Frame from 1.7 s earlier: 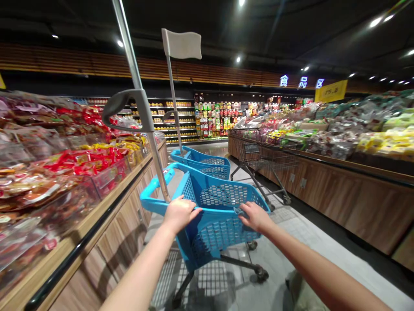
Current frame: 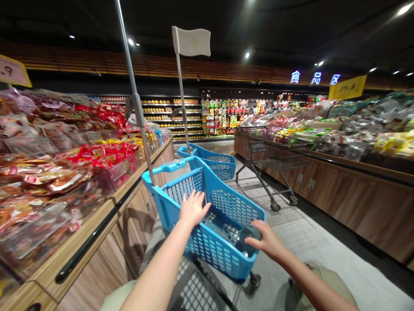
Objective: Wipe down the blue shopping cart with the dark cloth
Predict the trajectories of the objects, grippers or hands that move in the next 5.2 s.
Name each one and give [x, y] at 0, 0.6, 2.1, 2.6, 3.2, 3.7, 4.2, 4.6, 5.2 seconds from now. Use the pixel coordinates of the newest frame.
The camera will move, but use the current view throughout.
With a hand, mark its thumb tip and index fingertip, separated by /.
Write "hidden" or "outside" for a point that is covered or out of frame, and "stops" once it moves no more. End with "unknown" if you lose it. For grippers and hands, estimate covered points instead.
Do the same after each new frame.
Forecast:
blue shopping cart with flag: [210, 216] [202, 213] [191, 214] [192, 211] [191, 209] [205, 207] [216, 211] stops
dark cloth: [248, 238] [266, 226] [211, 224] [215, 253] [197, 252] [216, 241] [264, 212] [282, 227] [233, 243]
left hand: [209, 203]/[205, 194] [214, 214]/[209, 199] [199, 201]/[201, 195] [195, 244]/[188, 254] [186, 241]/[188, 230] [205, 226]/[204, 210] [210, 226]/[210, 218] [213, 226]/[213, 218] [211, 227]/[213, 220]
right hand: [243, 237]/[248, 232] [268, 197]/[271, 208] [228, 189]/[222, 188] [221, 228]/[220, 231] [201, 263]/[198, 243] [229, 245]/[220, 237] [271, 202]/[267, 195] [272, 209]/[267, 203] [231, 243]/[228, 232]

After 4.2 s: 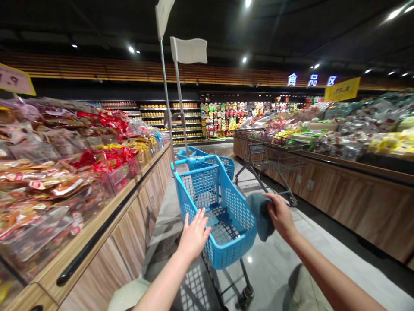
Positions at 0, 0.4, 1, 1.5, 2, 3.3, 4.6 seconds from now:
dark cloth: [261, 213] [278, 226] [231, 243] [263, 235] [253, 232] [262, 218] [267, 212]
left hand: [209, 226]/[210, 219] [212, 227]/[212, 219] [210, 228]/[212, 221] [216, 230]/[216, 225] [219, 234]/[220, 212] [226, 234]/[224, 215] [206, 202]/[199, 199]
right hand: [268, 202]/[264, 196] [268, 209]/[263, 203] [229, 243]/[227, 232] [256, 224]/[251, 220] [252, 227]/[248, 226] [260, 216]/[258, 212] [253, 203]/[253, 202]

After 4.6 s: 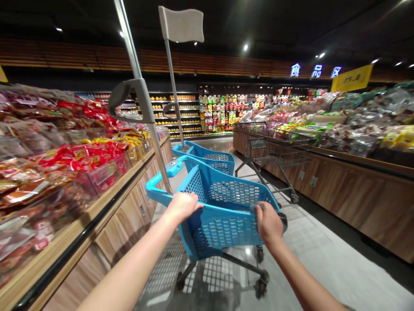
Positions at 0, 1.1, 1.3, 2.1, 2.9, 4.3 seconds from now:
dark cloth: [272, 218] [220, 207] [251, 206] [222, 206] [236, 209] [245, 205]
right hand: [256, 208]/[254, 206] [224, 215]/[219, 204] [258, 214]/[253, 203] [218, 209]/[220, 196] [226, 209]/[226, 199] [248, 211]/[244, 202]

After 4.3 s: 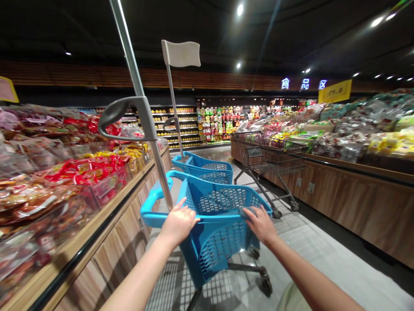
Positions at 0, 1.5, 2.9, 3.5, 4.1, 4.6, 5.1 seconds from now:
blue shopping cart with flag: [212, 226] [214, 226] [227, 224] [233, 217] [232, 209] [242, 212] [239, 212]
dark cloth: [245, 213] [217, 240] [243, 206] [241, 226] [246, 233] [277, 222] [284, 211]
left hand: [198, 218]/[191, 221] [204, 218]/[196, 220] [190, 216]/[194, 203] [220, 227]/[218, 200] [217, 202]/[216, 190] [212, 193]/[212, 194] [218, 203]/[218, 199]
right hand: [247, 220]/[243, 210] [217, 223]/[213, 211] [247, 209]/[243, 203] [242, 217]/[242, 204] [249, 215]/[250, 201] [277, 215]/[277, 204] [278, 195]/[275, 194]

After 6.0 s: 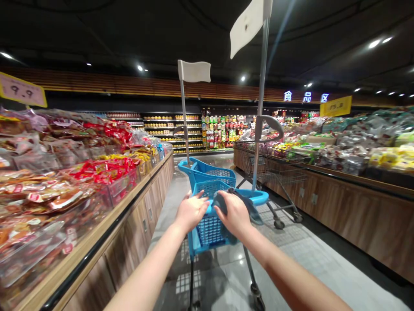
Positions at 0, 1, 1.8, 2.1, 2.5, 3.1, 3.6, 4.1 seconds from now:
blue shopping cart with flag: [217, 216] [217, 223] [227, 223] [233, 226] [239, 221] [240, 218] [237, 219] [233, 217]
dark cloth: [232, 210] [230, 225] [257, 233] [289, 233] [238, 232] [278, 215] [267, 224] [239, 238]
left hand: [208, 202]/[211, 203] [224, 229]/[220, 198] [222, 232]/[221, 218] [198, 233]/[197, 222] [216, 238]/[218, 236] [221, 239]/[222, 237] [223, 253]/[220, 241] [230, 263]/[223, 231]
right hand: [219, 204]/[220, 192] [229, 215]/[228, 205] [251, 229]/[248, 216] [276, 208]/[278, 201] [233, 227]/[233, 220] [258, 213]/[257, 209] [264, 210]/[263, 204] [235, 232]/[237, 226]

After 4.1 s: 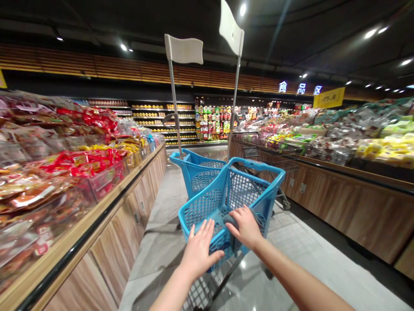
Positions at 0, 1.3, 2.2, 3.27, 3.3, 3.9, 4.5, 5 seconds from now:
blue shopping cart with flag: [226, 209] [216, 231] [210, 226] [212, 216] [212, 216] [210, 221] [206, 232] [202, 232]
dark cloth: [232, 229] [243, 285] [244, 278] [250, 252] [242, 256] [261, 231] [258, 252] [243, 241]
left hand: [223, 254]/[216, 223] [207, 281]/[207, 252] [215, 280]/[211, 253] [226, 257]/[222, 227] [225, 258]/[221, 228] [185, 220]/[185, 209] [185, 230]/[174, 228] [184, 228]/[174, 230]
right hand: [228, 224]/[229, 217] [232, 272]/[230, 264] [232, 260]/[232, 251] [234, 253]/[231, 249] [232, 258]/[229, 251] [256, 224]/[254, 217] [240, 252]/[236, 242] [243, 226]/[240, 223]

